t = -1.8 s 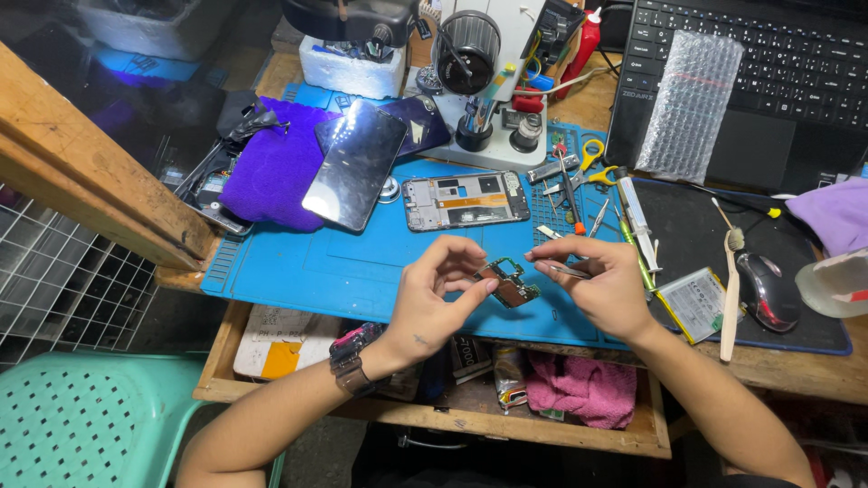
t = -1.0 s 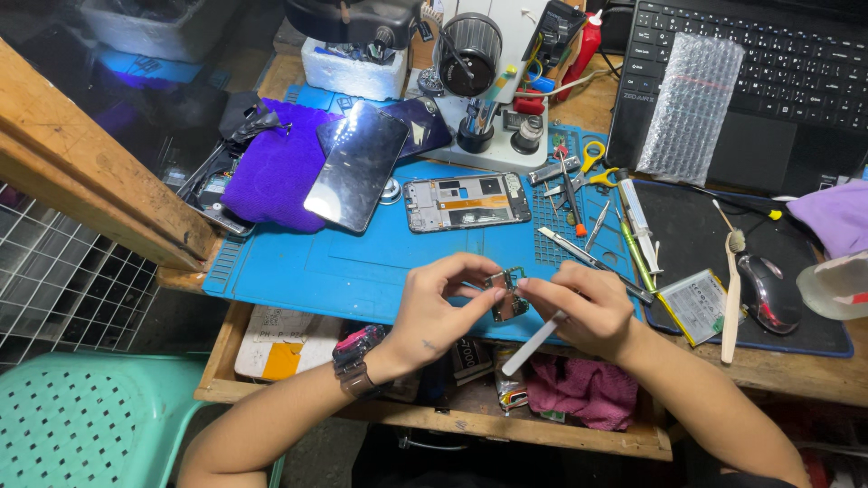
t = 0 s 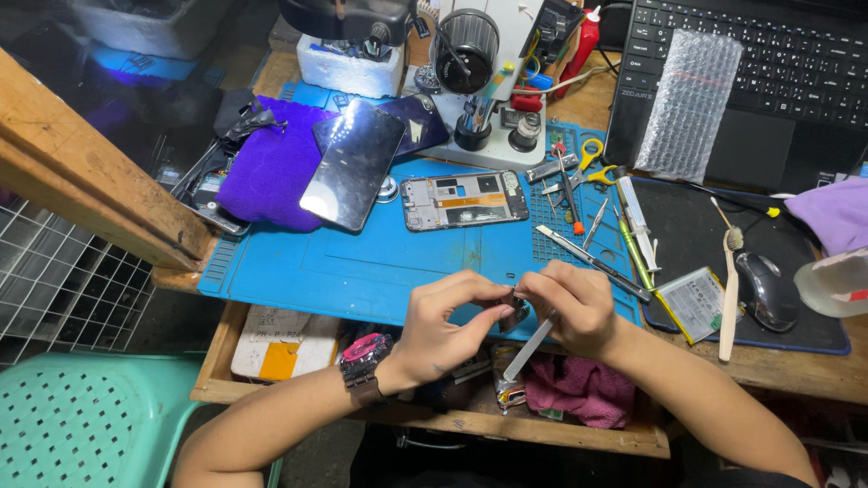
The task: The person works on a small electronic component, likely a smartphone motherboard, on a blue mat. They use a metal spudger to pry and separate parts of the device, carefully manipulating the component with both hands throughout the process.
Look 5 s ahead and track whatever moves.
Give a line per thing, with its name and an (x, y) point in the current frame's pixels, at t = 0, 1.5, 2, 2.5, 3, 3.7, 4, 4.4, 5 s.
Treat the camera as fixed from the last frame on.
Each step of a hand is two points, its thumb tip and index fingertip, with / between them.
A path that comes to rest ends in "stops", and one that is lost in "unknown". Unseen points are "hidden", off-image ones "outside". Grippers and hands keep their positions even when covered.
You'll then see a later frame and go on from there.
metal tweezers (prying tool): (530, 346) (524, 355) (529, 367) (537, 376) (538, 359) (528, 361) (534, 366) stops
left hand: (503, 310)/(505, 292) (513, 315)/(501, 302) (517, 319)/(500, 299) (515, 311)/(493, 290) (513, 308)/(493, 288) (514, 317)/(496, 293) (514, 317)/(492, 291) (514, 309)/(494, 278) (513, 315)/(491, 285)
right hand: (521, 290)/(525, 279) (530, 291)/(536, 283) (533, 292)/(538, 291) (533, 303)/(542, 302) (528, 292)/(536, 287) (535, 297)/(530, 286) (531, 298)/(534, 292) stops

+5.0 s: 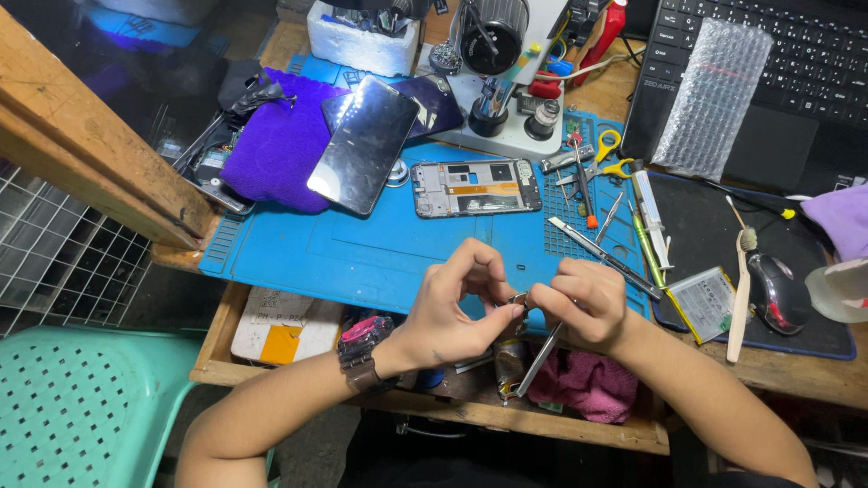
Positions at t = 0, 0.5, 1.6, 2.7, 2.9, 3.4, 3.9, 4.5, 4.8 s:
left hand: (518, 308)/(498, 276) (521, 315)/(501, 280) (512, 299)/(488, 268) (515, 297)/(489, 274) (516, 298)/(490, 275) (519, 302)/(494, 280) (513, 308)/(493, 284) (522, 319)/(498, 302) (522, 319)/(496, 301)

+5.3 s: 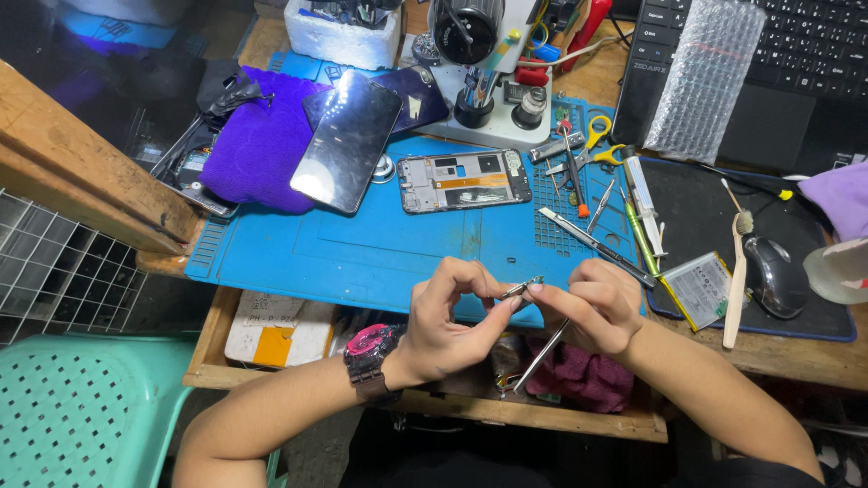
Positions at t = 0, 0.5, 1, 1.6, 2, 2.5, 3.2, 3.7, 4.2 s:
small green and copper phone motherboard: (517, 291) (516, 291) (523, 303) (524, 302) (527, 300) (529, 297) (517, 287) (520, 292) (508, 270)
metal tweezers (prying tool): (542, 354) (539, 349) (544, 358) (544, 359) (543, 360) (546, 363) (551, 345) (546, 350) (577, 349)
left hand: (515, 301)/(484, 287) (512, 300)/(487, 291) (520, 311)/(489, 298) (522, 311)/(491, 297) (524, 308)/(494, 292) (524, 303)/(492, 283) (508, 283)/(473, 261) (514, 292)/(480, 267) (497, 263)/(461, 242)
right hand: (534, 285)/(535, 282) (537, 279)/(534, 279) (544, 278)/(543, 279) (539, 286)/(545, 282) (541, 282)/(550, 280) (544, 284)/(553, 284) (531, 282)/(546, 270) (542, 278)/(539, 277) (562, 281)/(571, 280)

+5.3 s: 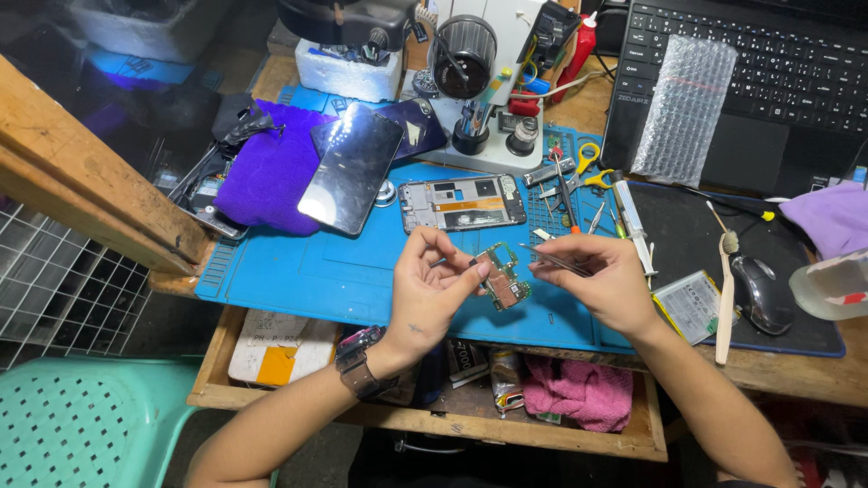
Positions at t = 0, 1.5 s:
right hand: (547, 274)/(541, 252) (533, 262)/(528, 265)

